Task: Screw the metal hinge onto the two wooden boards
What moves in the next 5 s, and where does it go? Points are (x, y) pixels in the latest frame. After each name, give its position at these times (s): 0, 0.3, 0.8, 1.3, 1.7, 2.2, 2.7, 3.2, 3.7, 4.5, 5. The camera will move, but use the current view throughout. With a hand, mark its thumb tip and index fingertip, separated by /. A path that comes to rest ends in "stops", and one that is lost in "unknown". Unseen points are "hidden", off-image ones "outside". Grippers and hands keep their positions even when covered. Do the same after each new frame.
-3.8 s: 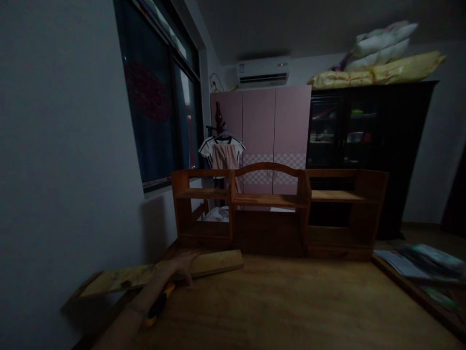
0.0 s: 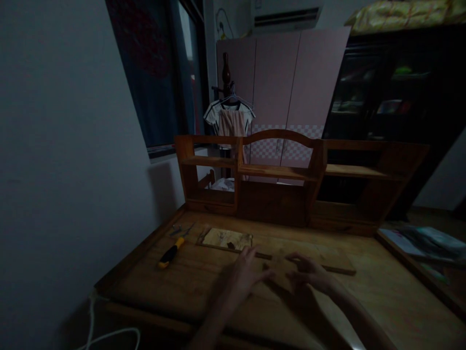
small square wooden board: (282, 271) (292, 276) (291, 279) (292, 279) (291, 279) (285, 285) (277, 275) stops
small metal hinge: (175, 230) (182, 226) (193, 218) (204, 210) (276, 226) (267, 223) (266, 225) (271, 227) (281, 235) (285, 233) (287, 235)
left hand: (267, 267)/(258, 244) (197, 225)/(197, 223) unknown
right hand: (289, 273)/(285, 260) (300, 276)/(292, 262) (303, 272)/(293, 263) (308, 254)/(303, 247) (304, 295)/(295, 280) (280, 291)/(292, 267) (288, 266)/(291, 270) (286, 233)/(286, 230) (283, 241)/(279, 235) stops

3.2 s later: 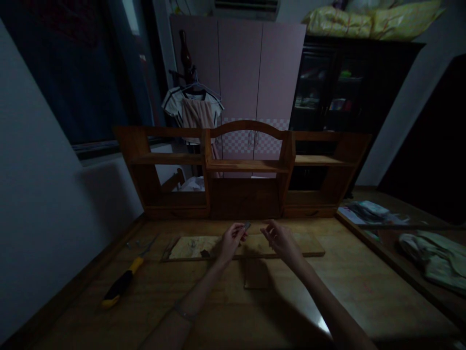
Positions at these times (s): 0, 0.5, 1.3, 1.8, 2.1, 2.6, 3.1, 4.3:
small metal hinge: (247, 227) (257, 234) (261, 231) (263, 233) stops
left hand: (245, 228)/(244, 227) (253, 237)/(256, 235) (256, 239)/(261, 235) stops

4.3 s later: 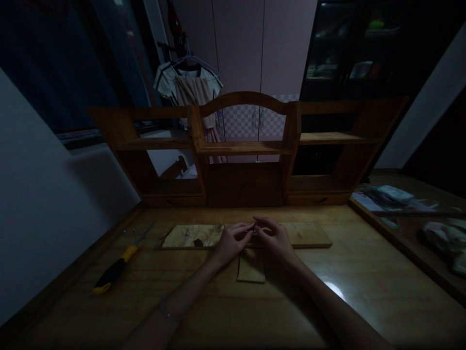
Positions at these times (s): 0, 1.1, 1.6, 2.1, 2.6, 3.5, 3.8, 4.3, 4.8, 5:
left hand: (252, 232)/(256, 225) (252, 233)/(256, 224) (252, 233)/(256, 223) (250, 230)/(253, 222) (251, 228)/(254, 227) (251, 227)/(249, 229) (251, 230)/(250, 231) (250, 228)/(249, 228) stops
right hand: (258, 228)/(254, 218) (257, 228)/(255, 218) (258, 228)/(254, 218) (257, 228)/(254, 219) (260, 225)/(257, 220) (257, 228)/(257, 222) (254, 232)/(256, 229) stops

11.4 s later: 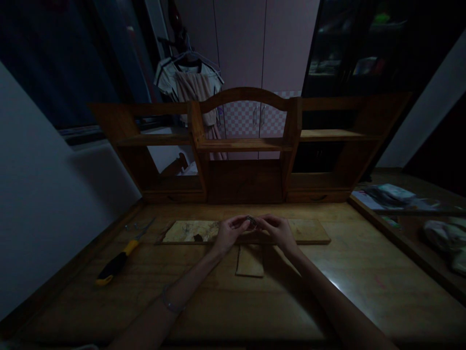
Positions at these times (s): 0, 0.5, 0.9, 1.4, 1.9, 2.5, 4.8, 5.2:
small metal hinge: (252, 222) (251, 222) (253, 223) (252, 241) (251, 240) (247, 242) (250, 240) (250, 240)
small metal screw: hidden hidden hidden hidden hidden hidden (194, 198) (241, 227)
left hand: (250, 222)/(250, 218) (250, 224)/(249, 218) (249, 222)/(249, 219) (241, 216)/(242, 215) (250, 234)/(249, 228) (250, 235)/(250, 229) (198, 200)/(195, 205) (246, 234)/(243, 231)
right hand: (258, 220)/(256, 222) (257, 225)/(254, 225) (257, 222)/(256, 223) (253, 235)/(253, 236) (255, 234)/(254, 236) (253, 236)/(254, 236) (252, 240)/(251, 243) (252, 240)/(250, 244)

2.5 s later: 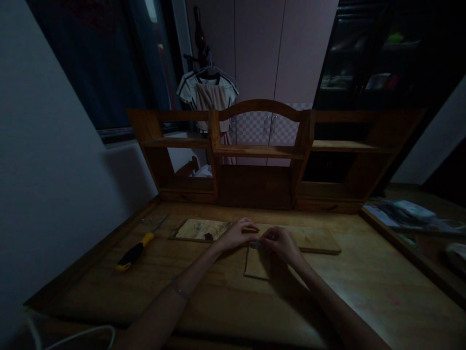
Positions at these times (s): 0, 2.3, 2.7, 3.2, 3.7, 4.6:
small metal screw: hidden (209, 197) (250, 229) (254, 235) (257, 237) (257, 240)
left hand: (260, 238)/(260, 232) (212, 199)/(209, 205) (255, 236)/(252, 233) (254, 238)/(255, 237) (257, 242)/(260, 235) (260, 236)/(261, 234)

